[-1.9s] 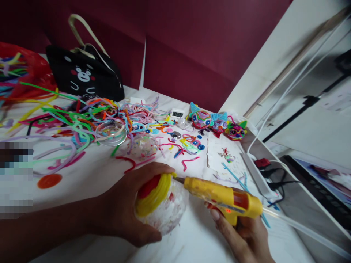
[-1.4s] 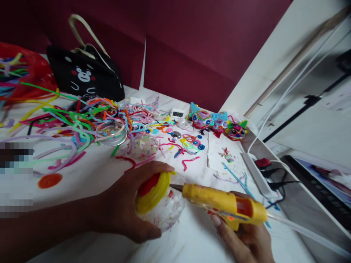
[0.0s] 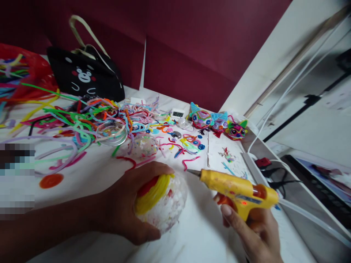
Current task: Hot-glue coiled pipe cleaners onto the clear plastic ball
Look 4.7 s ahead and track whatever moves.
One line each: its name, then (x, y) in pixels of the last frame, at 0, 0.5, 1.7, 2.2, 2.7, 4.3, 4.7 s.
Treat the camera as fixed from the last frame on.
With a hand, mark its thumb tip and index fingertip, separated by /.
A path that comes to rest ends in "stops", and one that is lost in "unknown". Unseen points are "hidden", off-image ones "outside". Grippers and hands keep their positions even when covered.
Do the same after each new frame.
clear plastic ball with red and yellow coils: (161, 201) (161, 199) (160, 186) (166, 174) (175, 174) (170, 170) (171, 169)
yellow hot glue gun: (240, 191) (225, 179) (197, 192) (199, 197) (202, 200) (205, 198) (205, 198)
left hand: (156, 236)/(170, 173) (158, 230)/(171, 176) (159, 207)/(169, 170) (171, 190)/(172, 162) (177, 188)/(180, 167) (168, 181)/(175, 158) (166, 180)/(173, 165)
right hand: (221, 203)/(224, 201) (218, 191)/(220, 185) (209, 201)/(205, 192) (213, 214)/(214, 212) (210, 202)/(212, 206) (186, 170)/(180, 172) (183, 169)/(177, 170)

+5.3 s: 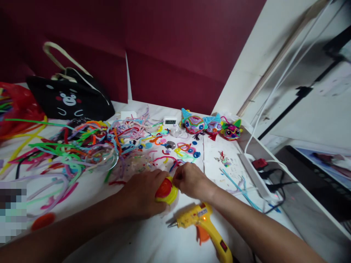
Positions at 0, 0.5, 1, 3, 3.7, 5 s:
right hand: (178, 184)/(172, 187) (178, 184)/(173, 187) (180, 183)/(176, 186) (202, 207)/(198, 210) (212, 240)/(211, 233) (214, 240)/(210, 234)

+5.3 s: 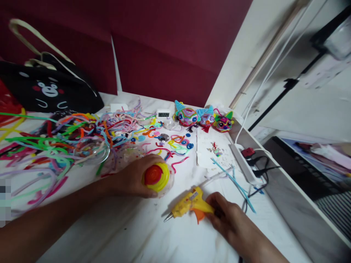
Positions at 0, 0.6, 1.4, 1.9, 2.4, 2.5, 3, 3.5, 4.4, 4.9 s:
clear plastic ball with red and yellow coils: (159, 178) (159, 177) (160, 180) (161, 170) (167, 170) (168, 173) (168, 178) stops
yellow hot glue gun: (192, 202) (211, 171) (208, 178) (208, 168) (213, 178) (213, 181) (210, 185) (210, 185) (209, 184) (214, 183)
left hand: (157, 196)/(164, 165) (158, 195)/(163, 161) (159, 200)/(164, 163) (161, 190)/(164, 149) (167, 192)/(170, 151) (166, 195)/(171, 154) (167, 201)/(173, 160) (166, 202)/(174, 162) (167, 197)/(173, 162) (166, 195)/(172, 162)
right hand: (208, 214)/(205, 209) (215, 192)/(218, 180) (204, 190)/(208, 186) (203, 181)/(201, 175) (203, 184)/(199, 175) (204, 187)/(199, 177) (203, 186)/(199, 180) (204, 186)/(198, 181) (206, 188)/(201, 177) (207, 192)/(202, 179)

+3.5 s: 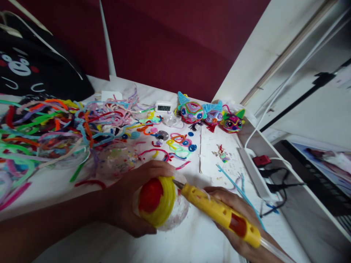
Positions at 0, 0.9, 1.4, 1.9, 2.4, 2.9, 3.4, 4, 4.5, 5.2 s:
yellow hot glue gun: (220, 213) (219, 211) (224, 204) (229, 196) (227, 184) (222, 179) (211, 179) (216, 178) (220, 183) (220, 198)
left hand: (158, 235)/(172, 176) (159, 231)/(171, 176) (158, 228)/(169, 176) (159, 228)/(169, 176) (153, 225)/(169, 181) (154, 223)/(171, 184) unknown
right hand: (214, 217)/(203, 202) (214, 216)/(208, 201) (213, 215)/(208, 197) (215, 208)/(211, 198) (218, 195)/(209, 197) (212, 189)/(206, 192) (209, 190)/(208, 192) (216, 190)/(214, 186) (222, 197)/(217, 190) (227, 214)/(219, 202)

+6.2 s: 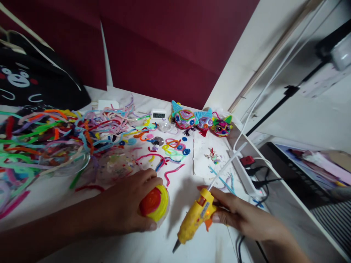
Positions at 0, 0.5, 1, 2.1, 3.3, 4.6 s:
clear plastic ball with red and yellow coils: (154, 202) (155, 202) (154, 203) (154, 203) (154, 202) (164, 192)
yellow hot glue gun: (199, 213) (193, 223) (190, 213) (184, 219) stops
short pink pipe cleaner: (171, 172) (171, 172) (171, 172) (171, 172) (168, 182) (184, 166)
left hand: (152, 230)/(163, 191) (152, 229)/(163, 188) (150, 230)/(163, 189) (150, 239)/(162, 188) (151, 233)/(164, 184) (153, 206)/(170, 176)
right hand: (210, 218)/(194, 195) (203, 224)/(194, 214) (200, 217)/(198, 210) (193, 192)/(186, 187) (175, 179)/(172, 179) (177, 178)/(181, 182)

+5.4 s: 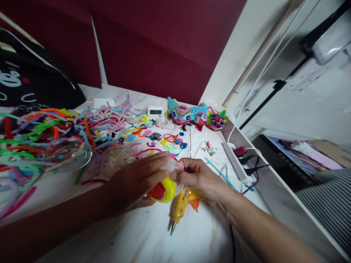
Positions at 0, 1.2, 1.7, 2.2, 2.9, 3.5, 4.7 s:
short pink pipe cleaner: hidden hidden hidden (184, 174) (189, 176) (193, 177) (198, 181)
left hand: (156, 192)/(170, 176) (159, 188)/(165, 187) (161, 189)/(164, 187) (163, 196)/(165, 189) (162, 199)/(167, 190) (159, 196)/(166, 188) (158, 190)/(168, 176)
right hand: (165, 182)/(176, 177) (170, 185)/(176, 183) (171, 187)/(177, 181) (166, 193)/(173, 177) (174, 188)/(171, 178) (188, 171)/(181, 168) (204, 187)/(204, 185)

